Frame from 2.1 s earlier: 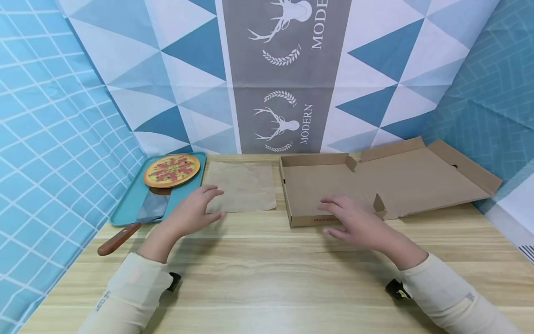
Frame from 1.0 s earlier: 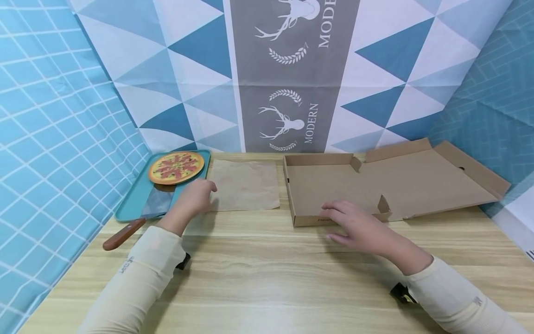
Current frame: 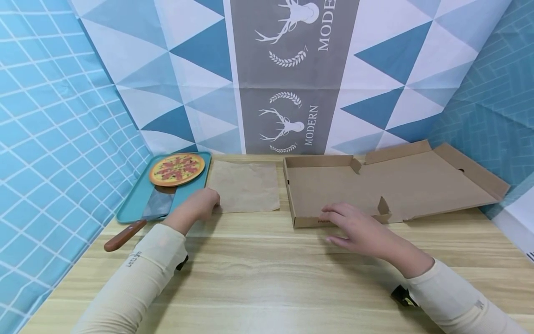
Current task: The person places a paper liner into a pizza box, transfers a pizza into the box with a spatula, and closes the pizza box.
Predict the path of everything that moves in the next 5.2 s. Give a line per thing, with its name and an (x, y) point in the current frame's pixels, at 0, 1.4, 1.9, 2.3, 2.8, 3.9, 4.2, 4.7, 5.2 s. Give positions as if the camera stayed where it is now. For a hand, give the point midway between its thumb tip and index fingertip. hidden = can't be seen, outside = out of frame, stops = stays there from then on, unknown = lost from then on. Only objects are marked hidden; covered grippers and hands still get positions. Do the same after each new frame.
brown paper liner: (245, 186) (247, 190) (247, 190) (246, 190) (246, 182) (239, 171) (236, 167) (240, 163) (253, 161)
left hand: (208, 211) (206, 212) (203, 212) (204, 213) (206, 204) (193, 179) (193, 176) (196, 174) (207, 174)

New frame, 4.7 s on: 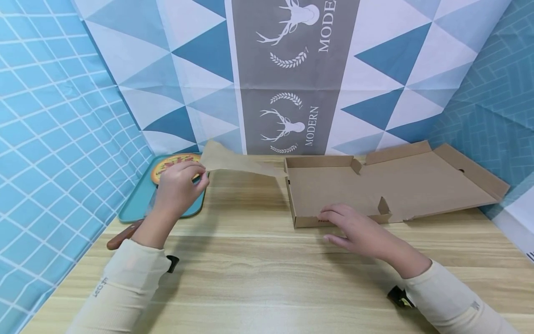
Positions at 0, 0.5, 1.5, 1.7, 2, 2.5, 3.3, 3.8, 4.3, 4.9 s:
brown paper liner: (241, 162) (254, 160) (301, 181) (305, 181) (309, 175) (312, 179) (315, 185) (313, 184) (310, 180) (313, 176)
left hand: (198, 173) (208, 173) (249, 194) (251, 198) (253, 203) (252, 182) (264, 177) (262, 180) (262, 177) (266, 174)
right hand: (318, 230) (324, 211) (339, 195) (341, 194) (347, 192) (353, 193) (354, 195) (357, 194) (373, 194) (387, 198)

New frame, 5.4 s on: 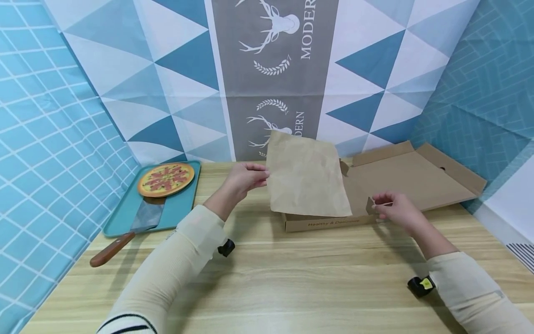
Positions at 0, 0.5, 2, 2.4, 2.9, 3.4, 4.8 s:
brown paper liner: (306, 175) (311, 182) (324, 194) (323, 194) (324, 194) (318, 195) (318, 195)
left hand: (265, 173) (278, 176) (280, 190) (280, 187) (282, 190) (286, 190) (248, 197)
right hand: (370, 204) (369, 207) (368, 208) (368, 208) (368, 208) (369, 207) (356, 202)

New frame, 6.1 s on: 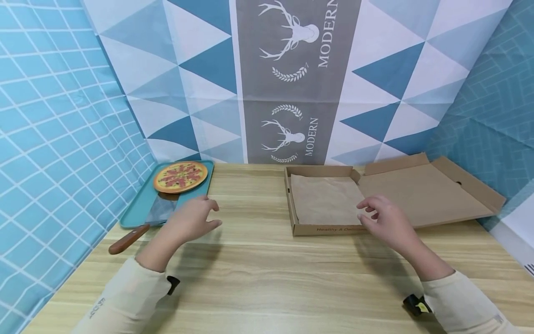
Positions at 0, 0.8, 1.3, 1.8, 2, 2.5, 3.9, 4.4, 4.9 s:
metal spatula with wooden handle: (154, 221) (154, 221) (158, 221) (163, 220) (165, 220) (170, 216) (233, 209) (248, 213) (270, 221)
left hand: (213, 220) (151, 229) unknown
right hand: (357, 215) (355, 217) (353, 218) (353, 219) (353, 220) (352, 221) (329, 223) (294, 222) (278, 222)

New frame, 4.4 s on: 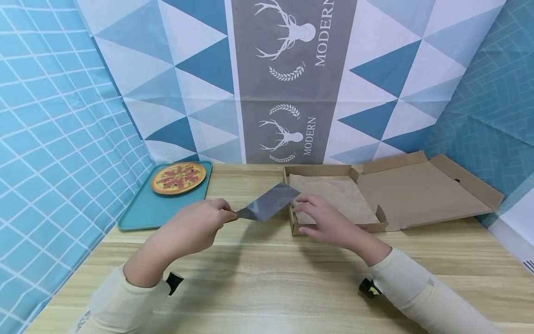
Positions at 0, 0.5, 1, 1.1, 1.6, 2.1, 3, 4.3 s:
metal spatula with wooden handle: (246, 213) (268, 222) (271, 219) (269, 218) (255, 213) (236, 218) (205, 223) (148, 226)
left hand: (222, 225) (241, 231) (247, 227) (244, 224) (226, 225) (205, 230) (174, 236) (110, 243)
right hand: (293, 222) (276, 223) (283, 221) (283, 220) (267, 213) (248, 218) (238, 212) (204, 208)

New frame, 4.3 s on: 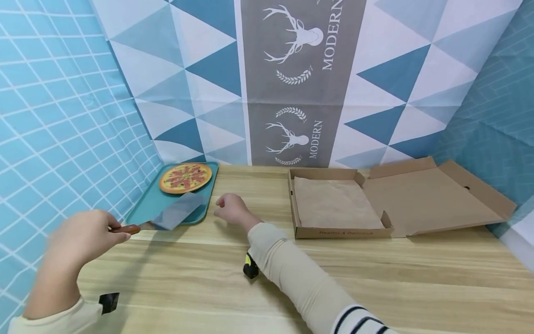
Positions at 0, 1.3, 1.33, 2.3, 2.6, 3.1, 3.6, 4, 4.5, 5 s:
metal spatula with wooden handle: (154, 224) (142, 228) (142, 228) (157, 211) (162, 206) (168, 202) (173, 198) (176, 194) stops
left hand: (118, 239) (105, 244) (106, 243) (129, 224) (138, 217) (145, 213) (152, 206) (158, 201) (159, 201) (159, 206)
right hand: (210, 208) (198, 212) stops

